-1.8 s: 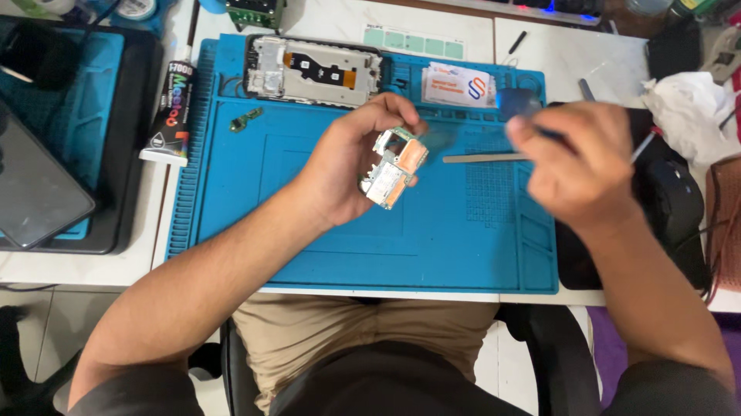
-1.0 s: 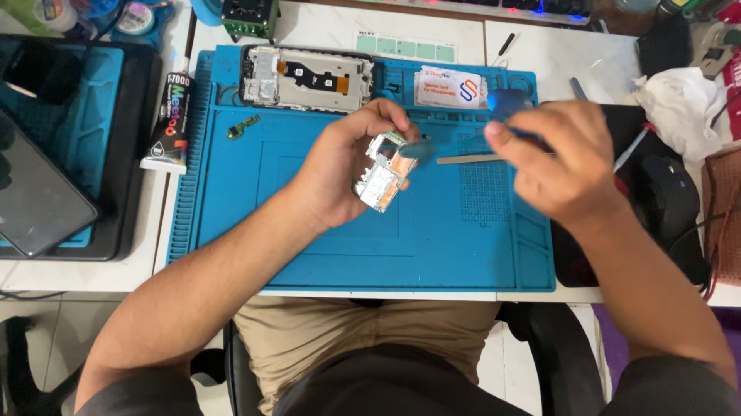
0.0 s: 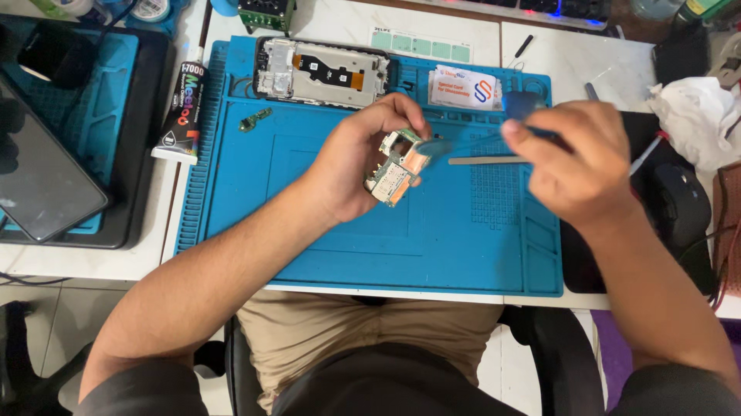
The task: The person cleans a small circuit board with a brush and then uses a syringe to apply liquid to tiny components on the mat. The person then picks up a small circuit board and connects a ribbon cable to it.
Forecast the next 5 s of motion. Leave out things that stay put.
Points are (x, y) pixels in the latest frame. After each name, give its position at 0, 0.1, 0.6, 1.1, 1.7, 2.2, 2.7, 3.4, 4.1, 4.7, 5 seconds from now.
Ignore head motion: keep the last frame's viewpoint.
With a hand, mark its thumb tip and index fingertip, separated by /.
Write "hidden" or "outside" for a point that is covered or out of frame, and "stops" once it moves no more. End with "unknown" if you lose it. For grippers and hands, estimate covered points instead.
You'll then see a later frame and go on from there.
blue toothbrush: (498, 136) (474, 163) (473, 168) (581, 69) (652, 204) (666, 211) (645, 235) (649, 233) (653, 226) (652, 228) (657, 232)
black computer mouse: (677, 206) (677, 206) (677, 206) (677, 206) (677, 206) (696, 218) (674, 220) (676, 216) stops
left hand: (402, 122)/(413, 125) (405, 124)/(415, 125) (407, 125)/(417, 127) (400, 122)/(411, 126) (407, 129)/(418, 133) (404, 127)/(416, 131) (404, 128)/(416, 131) (408, 129)/(418, 132) (407, 129)/(418, 132) (406, 124)/(419, 123) (395, 107)/(418, 112)
right hand: (531, 141)/(503, 134) (506, 164)/(487, 155) (490, 163)/(478, 160) (615, 88)/(596, 79) (656, 221)/(666, 210) (668, 219)/(700, 200) (646, 226)/(677, 205) (648, 227)/(675, 212) (656, 226)/(680, 210) (654, 227)/(679, 210) (660, 225)/(691, 210)

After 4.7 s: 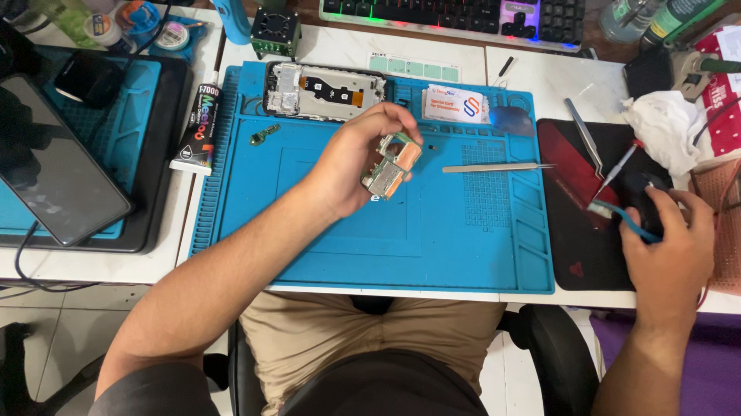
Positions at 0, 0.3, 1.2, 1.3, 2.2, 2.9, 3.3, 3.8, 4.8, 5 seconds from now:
blue toothbrush: (628, 220) (631, 222) (472, 141) (468, 151) (471, 150) (509, 115) (460, 130) (438, 163) (425, 182) (448, 160)
left hand: (396, 124)/(408, 123) (387, 111)/(407, 116) (389, 113)/(403, 111) (390, 116)/(403, 111) (399, 132)/(412, 116) (398, 133)/(406, 123) (408, 122)/(424, 134) (395, 116)/(403, 119) (395, 118)/(406, 114) (391, 114)/(401, 110)
right hand: (629, 219)/(649, 201) (634, 215)/(659, 199) (495, 147)/(472, 150) (497, 147)/(474, 150) (479, 156)/(462, 157) (518, 120)/(509, 108) (463, 170)/(465, 141) (467, 170)/(441, 162) (450, 184)/(428, 178) (469, 171)/(446, 160)

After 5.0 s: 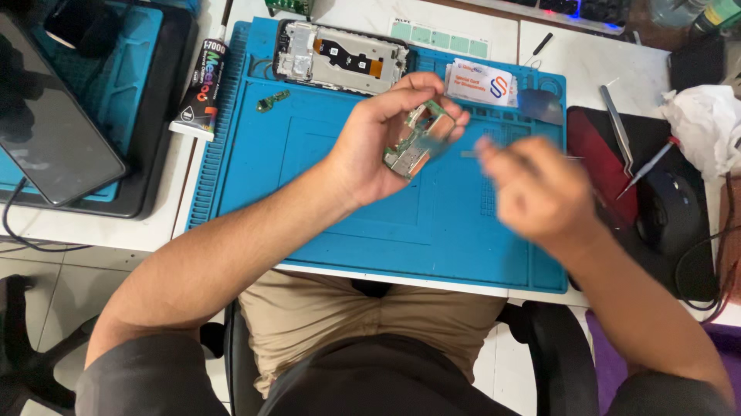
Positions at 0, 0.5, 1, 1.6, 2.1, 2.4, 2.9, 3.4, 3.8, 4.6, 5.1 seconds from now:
green phone motherboard with metal shields: (418, 139) (417, 137) (416, 135) (415, 137) (421, 138) (424, 145) (424, 130) (467, 217) (477, 225) (436, 208) (360, 164)
blue toothbrush: (480, 147) (476, 162) (464, 171) (507, 130) (572, 103) (500, 125) (548, 72) (509, 139) (524, 147) (454, 213) (572, 138)
left hand: (425, 91)/(435, 87) (419, 86)/(431, 78) (420, 88)/(429, 77) (419, 89)/(424, 79) (424, 86)/(433, 82) (427, 103)/(438, 94) (424, 86)/(445, 84) (435, 190)/(474, 184) (429, 216)/(485, 192) (389, 233)/(410, 180) (327, 191)/(332, 151)
right hand: (502, 161)/(480, 147) (500, 174)/(484, 166) (485, 181)/(478, 175) (511, 143)/(509, 131) (575, 119)/(580, 102) (502, 145)/(498, 128) (513, 146)/(524, 116) (501, 217)/(503, 207) (510, 226)/(518, 215) (513, 247)/(497, 232) (593, 181)/(594, 155)

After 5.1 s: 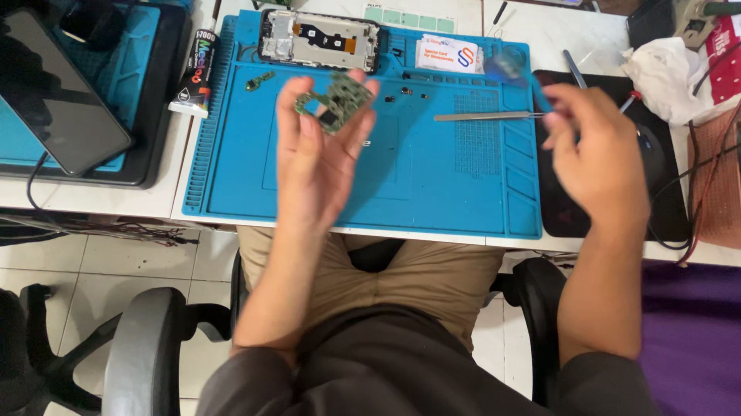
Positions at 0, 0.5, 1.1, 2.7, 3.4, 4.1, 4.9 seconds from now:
green phone motherboard with metal shields: (333, 102) (346, 105) (356, 105) hidden hidden (353, 41) (353, 41)
blue toothbrush: (537, 92) (552, 139) stops
tiny black camera module: (388, 98) (388, 98) (388, 98) hidden (405, 102) (426, 104) (431, 106)
left hand: (306, 124)/(310, 93) (351, 130)/(347, 81) (346, 134)/(356, 99) (389, 106)/(388, 98) (399, 91)/(401, 76) (420, 85)/(424, 54) (422, 74)/(427, 59)
right hand: (552, 122)/(549, 96) (647, 168)/(645, 158) (726, 149)/(722, 137) outside (414, 88)/(409, 96) (435, 82)/(428, 86) (486, 77)/(479, 34)

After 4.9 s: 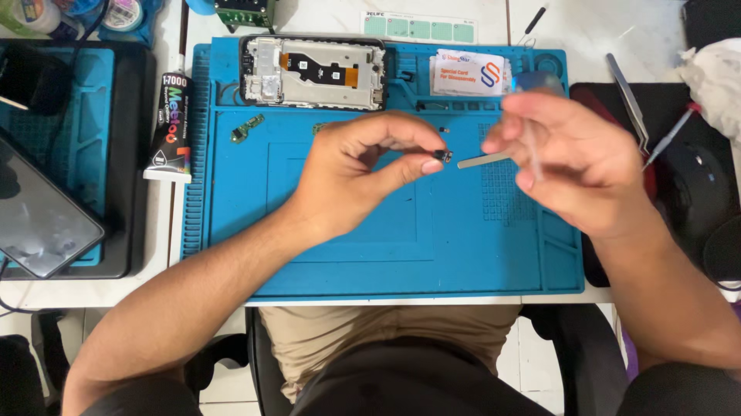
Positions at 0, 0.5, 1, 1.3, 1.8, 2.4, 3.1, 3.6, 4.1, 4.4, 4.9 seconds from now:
tiny black camera module: (442, 156) (484, 200) (485, 204) (481, 201) stops
thin white cotton swab: (531, 148) (581, 202) (558, 201) (548, 198) (522, 202) (515, 199) (512, 200) (517, 200) (528, 198) (516, 201) (514, 201)
left hand: (431, 167)/(437, 146) (467, 208)/(472, 197) (467, 212)/(477, 195) (462, 207)/(475, 191) (461, 206)/(470, 190) stops
right hand: (519, 175)/(510, 111) (553, 211)/(563, 183) (551, 203)/(558, 180) (540, 201)/(554, 178) (532, 206)/(545, 191) (527, 193)/(538, 189) (523, 189)/(531, 191) (531, 201)/(543, 192) (542, 202)/(555, 191) (527, 202)/(540, 192) (527, 200)/(540, 191)

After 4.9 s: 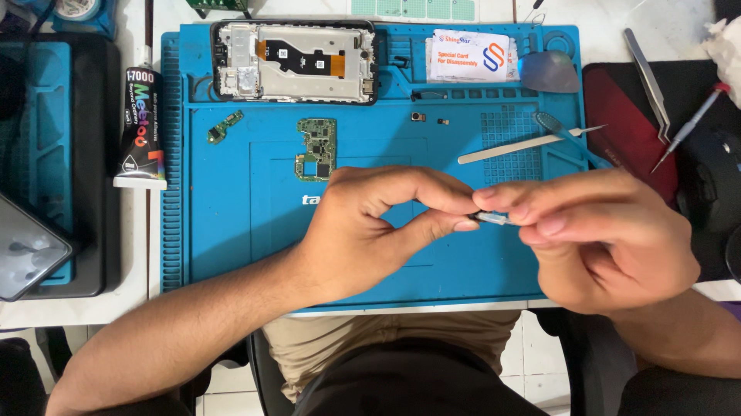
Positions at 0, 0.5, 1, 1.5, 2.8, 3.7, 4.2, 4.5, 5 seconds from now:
tiny black camera module: (475, 215) (480, 218) (481, 217) (478, 215) (479, 221) (470, 189) (469, 191) (460, 194) (448, 199)
thin white cotton swab: (518, 223) (529, 223) (535, 225) (521, 225) (521, 228) (522, 152) (513, 157) (496, 168) (475, 163)
left hand: (461, 224)/(465, 207) (461, 223)/(469, 209) (461, 223)/(469, 209) (463, 223)/(470, 209) (467, 228)/(471, 213) (453, 208)/(459, 188) (450, 203)/(464, 178) (450, 207)/(452, 201) (444, 201)/(445, 193)
right hand: (532, 223)/(548, 213) (546, 230)/(565, 215) (549, 226)/(570, 210) (534, 225)/(552, 216) (535, 227)/(551, 218) (502, 184)/(511, 161) (490, 194)/(506, 174) (481, 201)/(494, 180) (467, 198)/(471, 174)

